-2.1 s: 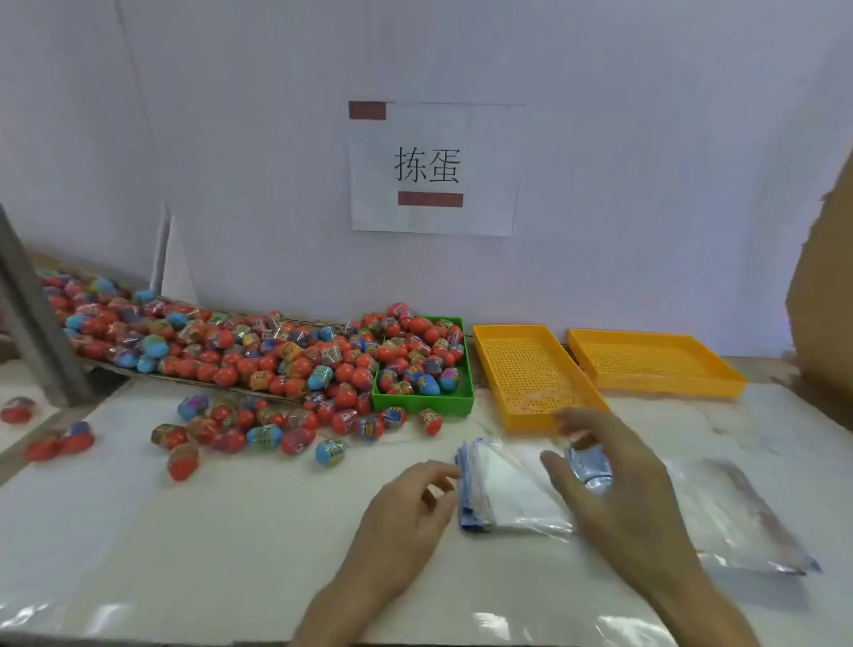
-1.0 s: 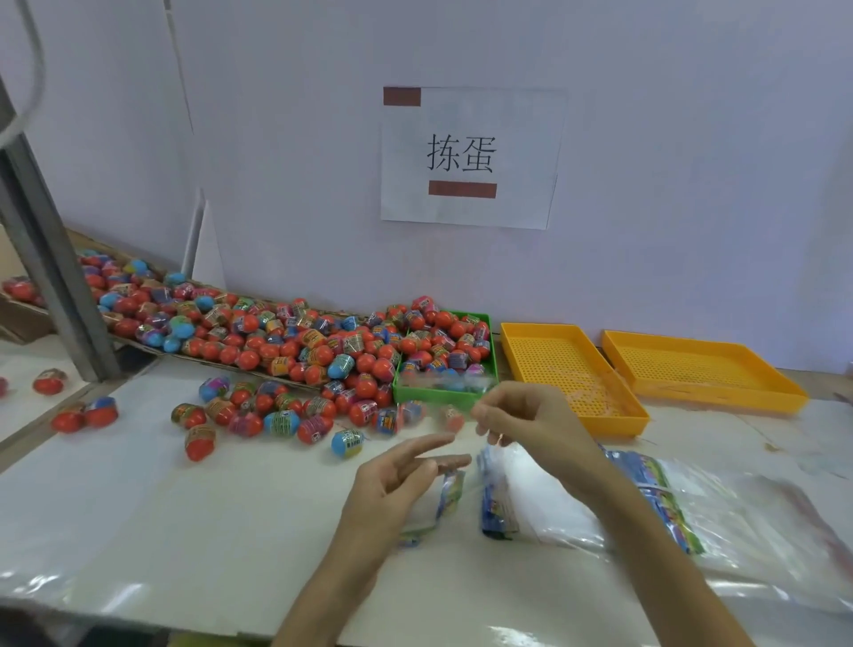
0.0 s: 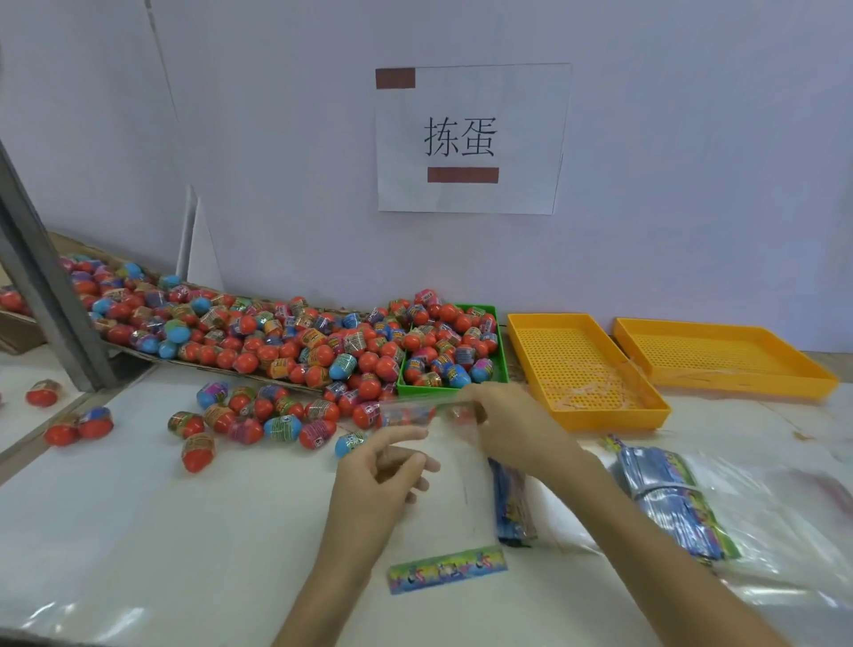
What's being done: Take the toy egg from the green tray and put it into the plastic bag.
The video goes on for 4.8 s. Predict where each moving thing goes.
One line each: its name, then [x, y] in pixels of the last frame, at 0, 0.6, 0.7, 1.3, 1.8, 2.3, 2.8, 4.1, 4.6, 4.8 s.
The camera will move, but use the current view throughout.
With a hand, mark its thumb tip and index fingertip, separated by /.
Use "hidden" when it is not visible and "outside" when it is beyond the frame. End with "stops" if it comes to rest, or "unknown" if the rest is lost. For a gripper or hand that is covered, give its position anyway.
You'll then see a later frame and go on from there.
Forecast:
clear plastic bag with colorful header: [440, 494] [454, 409] [454, 405] [459, 392] [455, 393] [451, 382] [446, 376] [473, 401] [476, 415] [451, 358]
red toy egg with gold wrapper: [462, 414] [496, 351] [497, 348] [494, 349] [494, 346] [489, 345] [501, 335] [475, 391] [432, 389] [415, 389]
left hand: [416, 457]/[427, 433] [457, 380]/[466, 363] [458, 383]/[474, 365] [462, 374]/[465, 359] [454, 371]/[454, 365] [460, 367]/[456, 346] [429, 356]/[413, 365] [508, 417]/[498, 421] [515, 447]/[497, 454] [470, 369]/[464, 382]
right hand: [467, 417]/[453, 403] [512, 341]/[491, 340] [509, 339]/[495, 338] [509, 349]/[492, 338] [500, 347]/[493, 337] [495, 358]/[493, 333] [513, 344]/[504, 322] [486, 385]/[477, 355] [466, 420]/[460, 401] [506, 334]/[496, 333]

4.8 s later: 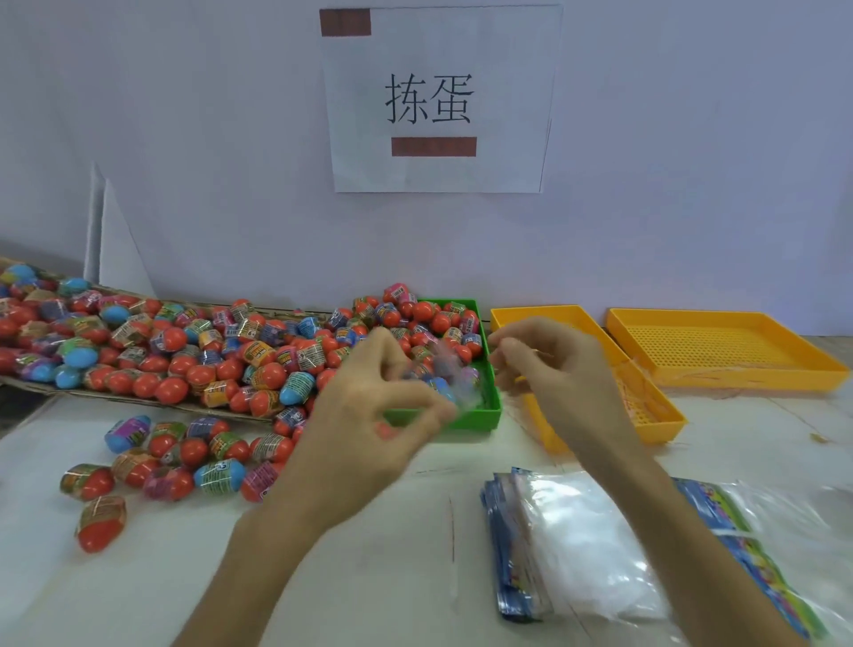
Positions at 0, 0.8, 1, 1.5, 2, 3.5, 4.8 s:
clear plastic bag with colorful header: [433, 394] [442, 407] [453, 428] [447, 430] [436, 441] [402, 465] [408, 461]
red toy egg with gold wrapper: [386, 431] [396, 446] [399, 450] [404, 459] [405, 453] [391, 480] [391, 472]
blue toy egg with blue wrapper: [443, 392] [494, 319] [460, 386] [450, 387] [439, 398] [416, 446] [412, 442]
red toy egg with blue and purple wrapper: hidden hidden hidden hidden hidden [448, 373] [438, 424]
left hand: [458, 404]/[450, 416] [477, 428]/[467, 433] [483, 439]/[472, 440] [488, 441]/[480, 435] [487, 439]/[477, 437] [439, 413]/[449, 410] [421, 396]/[423, 404]
right hand: [498, 346]/[487, 346] [492, 318]/[493, 300] [452, 402]/[461, 376] [452, 390]/[445, 366] [441, 408]/[442, 386] [442, 394]/[438, 357] [456, 418]/[457, 417]

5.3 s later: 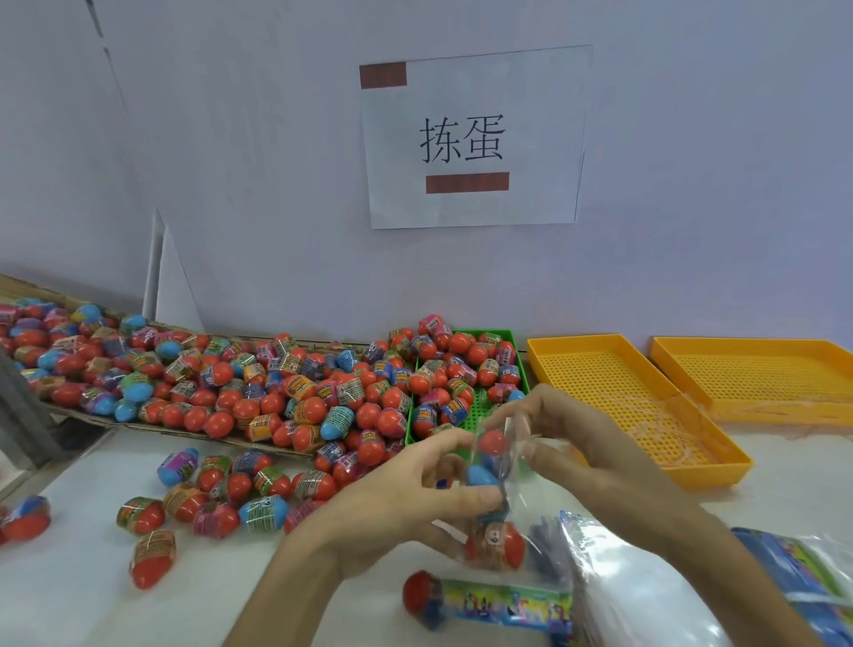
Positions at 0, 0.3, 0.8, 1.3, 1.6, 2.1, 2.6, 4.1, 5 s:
clear plastic bag with colorful header: [509, 523] [480, 512] [474, 506] [471, 504] [468, 504] [459, 512] [480, 488] [471, 480] [461, 450]
red toy egg with gold wrapper: [494, 546] [470, 524] [471, 527] [457, 520] [459, 510] [444, 519] [473, 510] [440, 497] [437, 491]
blue toy egg with blue wrapper: [485, 490] [470, 463] [462, 466] [454, 460] [453, 450] [450, 454] [459, 456] [448, 438] [434, 438]
red toy egg with blue and purple wrapper: [494, 450] [496, 443] [495, 451] [503, 444] [497, 438] [486, 489] [505, 466] [484, 505] [473, 491]
blue toy egg with purple wrapper: [513, 399] [513, 399] [513, 399] [513, 399] [513, 399] [513, 399] [513, 399] [513, 399] [511, 351]
left hand: [501, 494]/[503, 452] [494, 476]/[501, 438] [495, 515]/[492, 436] [489, 499]/[494, 435] [488, 457]/[491, 453] [482, 447]/[497, 445] [490, 511]/[499, 434] [484, 437]/[487, 449] [488, 442]/[476, 401]
right hand: [516, 443]/[512, 443] [504, 469]/[497, 427] [504, 456]/[501, 441] [492, 475]/[504, 419] [508, 466]/[504, 424] [496, 459]/[481, 466] [493, 490]/[512, 463] [545, 395]/[549, 339] [508, 369]/[531, 334]

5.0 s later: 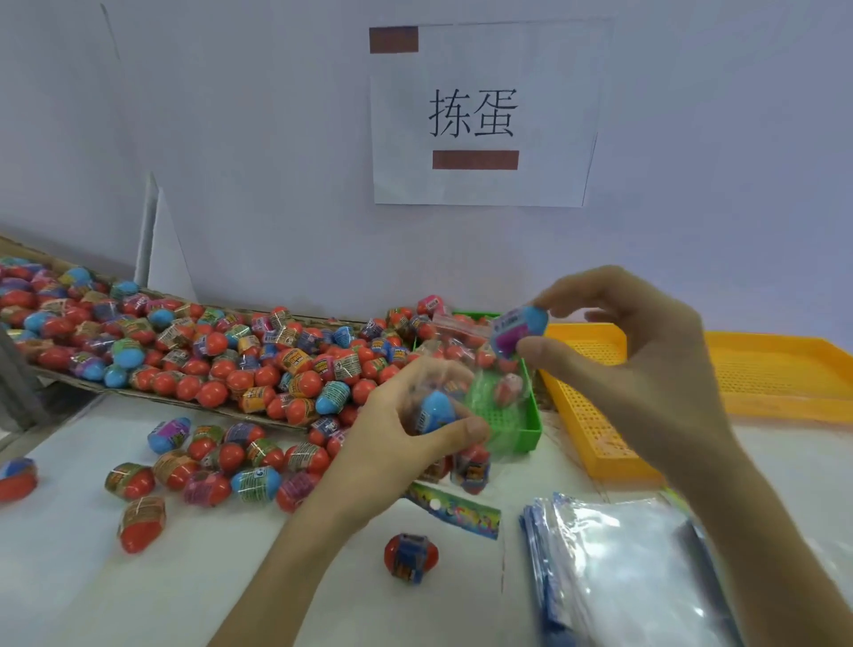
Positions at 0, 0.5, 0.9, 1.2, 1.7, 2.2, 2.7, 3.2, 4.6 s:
clear plastic bag with colorful header: [460, 427] [469, 438] [463, 416] [463, 420] [480, 438] [471, 458] [476, 479] [459, 499] [422, 425]
red toy egg with gold wrapper: [435, 467] [443, 476] [437, 455] [436, 452] [461, 481] [440, 480] hidden hidden [399, 477]
blue toy egg with blue wrapper: [433, 414] [452, 424] [440, 404] [442, 409] [464, 441] [463, 457] [471, 475] [466, 495] [416, 431]
red toy egg with blue and purple wrapper: [471, 468] [477, 478] [475, 452] [480, 456] [504, 473] [487, 494] [484, 510] [453, 532] [442, 458]
blue toy egg with purple wrapper: [517, 328] [495, 406] [484, 397] [482, 402] [500, 416] [505, 446] [508, 472] [484, 481] [436, 405]
left hand: [489, 420]/[477, 379] [504, 432]/[503, 383] [476, 398]/[482, 366] [467, 397]/[472, 379] [447, 374]/[460, 378] [452, 381]/[468, 379] [472, 396]/[494, 384] [489, 421]/[492, 398] [386, 342]/[403, 348]
right hand: [515, 345]/[540, 311] [494, 396]/[496, 385] [485, 384]/[498, 365] [479, 386]/[492, 357] [484, 414]/[496, 411] [520, 361]/[516, 364] [490, 390]/[489, 378] [493, 409]/[495, 413] [659, 399]/[607, 327]

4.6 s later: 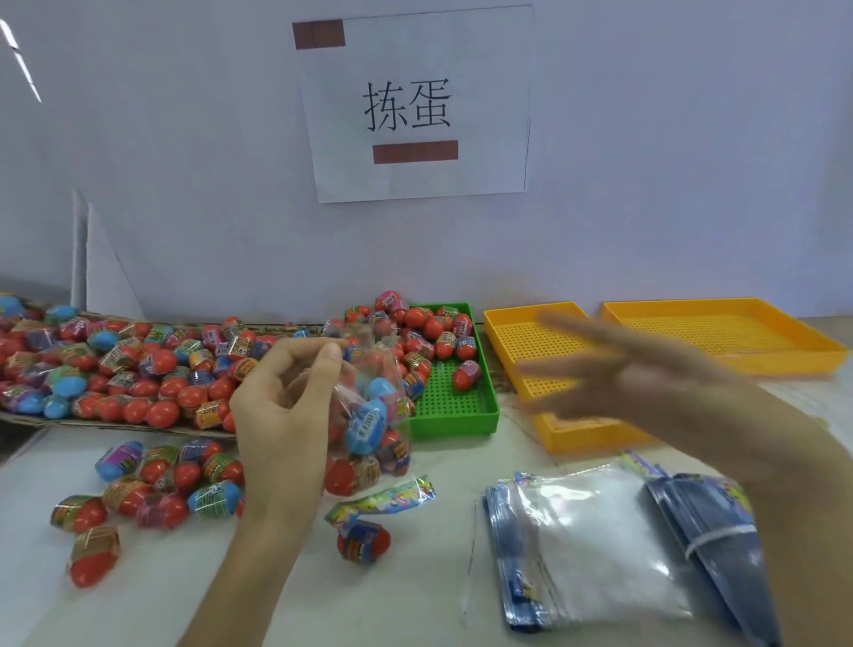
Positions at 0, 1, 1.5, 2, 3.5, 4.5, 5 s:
clear plastic bag with colorful header: [371, 420] [398, 427] [404, 438] [446, 401] [461, 417] [468, 415] [463, 445]
red toy egg with gold wrapper: [350, 475] [373, 485] [389, 496] [426, 451] [445, 472] [452, 460] [434, 470]
blue toy egg with blue wrapper: [365, 427] [390, 437] [403, 446] [422, 402] [436, 422] [439, 412] [423, 417]
red toy egg with blue and purple wrapper: [393, 451] [423, 465] [431, 467] [472, 439] [494, 458] [505, 447] [504, 469]
blue toy egg with purple wrapper: [385, 399] [422, 407] [421, 412] [455, 383] [476, 403] [481, 394] [473, 408]
left hand: [328, 342]/[344, 347] [358, 349]/[372, 350] [372, 357]/[385, 363] [419, 381]/[436, 364] [417, 380]/[426, 381] [426, 387]/[434, 378] unknown
right hand: [586, 370]/[538, 306] [461, 354]/[459, 324] [442, 386]/[430, 381] [480, 364]/[477, 373] [493, 373]/[494, 379] [502, 387]/[498, 375] [502, 389]/[489, 372]

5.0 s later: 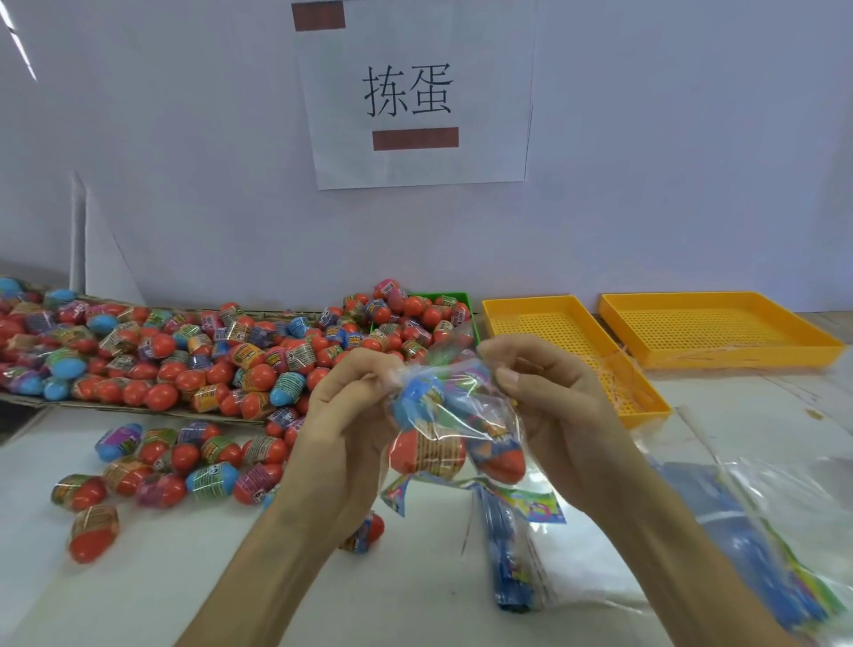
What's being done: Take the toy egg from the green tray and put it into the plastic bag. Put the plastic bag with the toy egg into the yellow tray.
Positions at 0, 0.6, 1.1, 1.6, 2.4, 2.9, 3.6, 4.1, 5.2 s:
clear plastic bag with colorful header: [456, 430] [449, 457] [439, 435] [437, 401] [457, 415] [444, 414] [448, 400] [582, 409] outside
red toy egg with gold wrapper: [426, 454] [417, 466] [431, 457] [429, 413] [451, 447] [430, 431] [419, 418] [525, 421] hidden
blue toy egg with blue wrapper: [417, 402] [411, 417] [411, 407] [406, 380] [446, 391] [421, 387] [417, 368] [529, 374] hidden
red toy egg with blue and purple wrapper: [496, 454] [498, 464] [507, 453] hidden hidden hidden [477, 416] [584, 433] hidden
blue toy egg with purple wrapper: [467, 394] [460, 404] [462, 390] hidden hidden hidden [460, 369] [569, 378] hidden
right hand: [496, 375]/[482, 358] [493, 392]/[506, 404] [457, 380]/[483, 398] [466, 378]/[445, 350] [431, 392]/[430, 344] [430, 370]/[413, 383] [478, 355]/[436, 396] [578, 356]/[555, 362] [520, 434]/[507, 445]

